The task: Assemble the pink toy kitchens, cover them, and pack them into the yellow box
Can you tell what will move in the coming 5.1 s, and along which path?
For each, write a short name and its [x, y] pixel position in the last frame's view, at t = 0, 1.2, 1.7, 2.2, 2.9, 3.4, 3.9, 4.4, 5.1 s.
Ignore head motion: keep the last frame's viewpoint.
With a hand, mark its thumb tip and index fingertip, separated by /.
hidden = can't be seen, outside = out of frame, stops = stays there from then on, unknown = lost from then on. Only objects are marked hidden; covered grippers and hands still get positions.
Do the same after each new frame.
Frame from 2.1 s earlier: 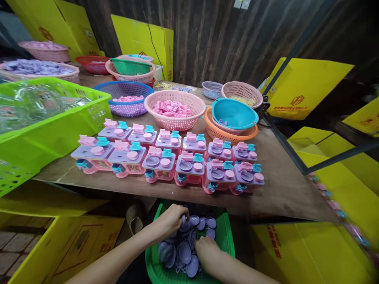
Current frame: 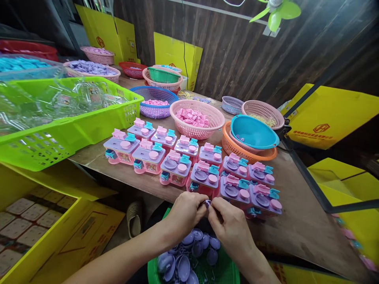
purple toy sink basin: [207, 204] [204, 203] hidden hidden [208, 155] stops
purple toy sink basin: hidden hidden hidden hidden hidden hidden hidden [202, 235] [208, 224]
small purple toy faucet: hidden hidden hidden hidden hidden hidden hidden [213, 235] [211, 217]
left hand: [204, 206]/[210, 206] [201, 202]/[201, 206] [203, 146]/[202, 154] [200, 155]/[203, 158] [208, 206]/[214, 208] [196, 249]/[199, 241] [196, 240]/[196, 241] [197, 235]/[203, 235] [208, 218]/[212, 222]
right hand: [213, 207]/[213, 218] [206, 205]/[205, 212] [210, 155]/[206, 155] [208, 155]/[208, 160] [227, 203]/[222, 205] [207, 273]/[202, 272] [215, 251]/[212, 253] [216, 235]/[211, 236] [214, 224]/[211, 222]

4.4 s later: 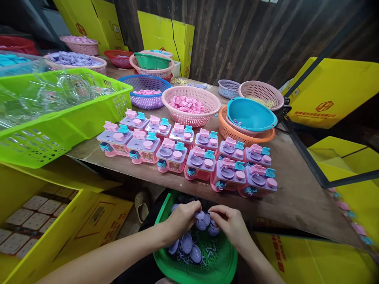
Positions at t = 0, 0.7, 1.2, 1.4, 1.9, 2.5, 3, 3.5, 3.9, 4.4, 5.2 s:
purple toy sink basin: [200, 215] [203, 205] [201, 201] [200, 200] [199, 198] [198, 194] hidden hidden hidden [178, 135] [178, 135]
small purple toy faucet: [209, 214] [205, 198] [203, 195] [202, 194] [201, 191] hidden hidden hidden hidden hidden hidden
left hand: [195, 215]/[201, 215] [203, 199]/[207, 202] [201, 197]/[206, 198] [200, 195]/[204, 197] [198, 194]/[203, 196] [196, 195]/[199, 198] [179, 139]/[177, 142] [165, 134]/[172, 137] [168, 137]/[172, 141] [173, 190]/[181, 197] [188, 216]/[192, 214]
right hand: [212, 213]/[207, 215] [208, 203]/[206, 202] [206, 199]/[204, 199] [206, 197]/[204, 197] [204, 195]/[202, 195] [198, 192]/[197, 195] [178, 149]/[174, 149] [177, 135]/[178, 140] [178, 137]/[176, 139] [203, 220]/[200, 226] [206, 224]/[200, 225]

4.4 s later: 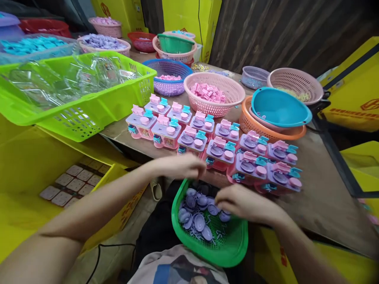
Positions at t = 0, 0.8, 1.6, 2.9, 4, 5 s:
purple toy sink basin: hidden hidden [212, 193] [212, 183] [199, 171] [154, 130]
left hand: [196, 173]/[203, 180] [202, 199]/[205, 197] [218, 194]/[215, 199] [211, 182]/[211, 183] [196, 171]/[198, 175] [148, 135]/[156, 128]
right hand: [222, 203]/[218, 208] [218, 208]/[212, 208] [218, 191]/[214, 193] [217, 181]/[213, 184] [201, 183]/[198, 176] [159, 131]/[159, 134]

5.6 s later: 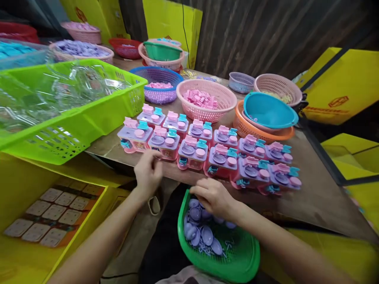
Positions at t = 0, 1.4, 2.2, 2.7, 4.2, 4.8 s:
purple toy sink basin: hidden hidden [219, 204] [212, 193] [117, 134] [121, 135]
left hand: [159, 161]/[165, 156] [212, 212]/[216, 210] [222, 198]/[223, 203] [210, 189]/[215, 186] [117, 132]/[111, 123] [126, 132]/[127, 129]
right hand: [197, 195]/[191, 194] [227, 222]/[223, 223] [226, 196]/[221, 195] [218, 191]/[216, 193] [123, 138]/[126, 142] [127, 136]/[127, 137]

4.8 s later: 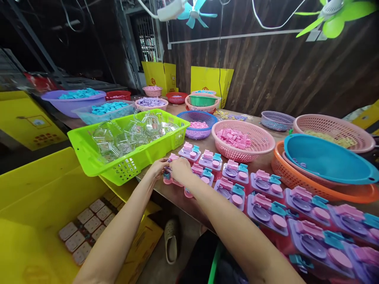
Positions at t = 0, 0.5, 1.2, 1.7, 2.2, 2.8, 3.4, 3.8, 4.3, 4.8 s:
purple toy sink basin: hidden hidden hidden hidden outside [265, 277] [258, 269] [251, 262] hidden hidden
small purple toy faucet: hidden hidden hidden hidden [272, 282] [267, 267] [258, 258] hidden hidden hidden
left hand: [172, 165]/[172, 161] [173, 167]/[172, 162] [242, 267]/[249, 267] [247, 275]/[249, 273] [259, 277]/outside [264, 269]/[270, 270] [255, 262]/[258, 263] [247, 257]/[248, 264] [199, 155]/[199, 156] [185, 153]/[181, 154]
right hand: [173, 169]/[172, 170] [173, 171]/[173, 170] outside outside outside [276, 277]/[271, 275] [268, 271]/[263, 276] [259, 265]/[256, 271] [205, 165]/[204, 170] [184, 152]/[185, 152]

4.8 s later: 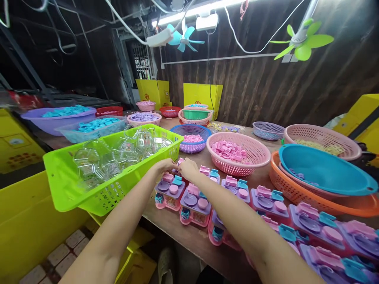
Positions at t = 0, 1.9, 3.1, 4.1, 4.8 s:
left hand: [180, 171]/[177, 172] outside outside outside outside
right hand: [180, 170]/[180, 170] outside outside outside outside

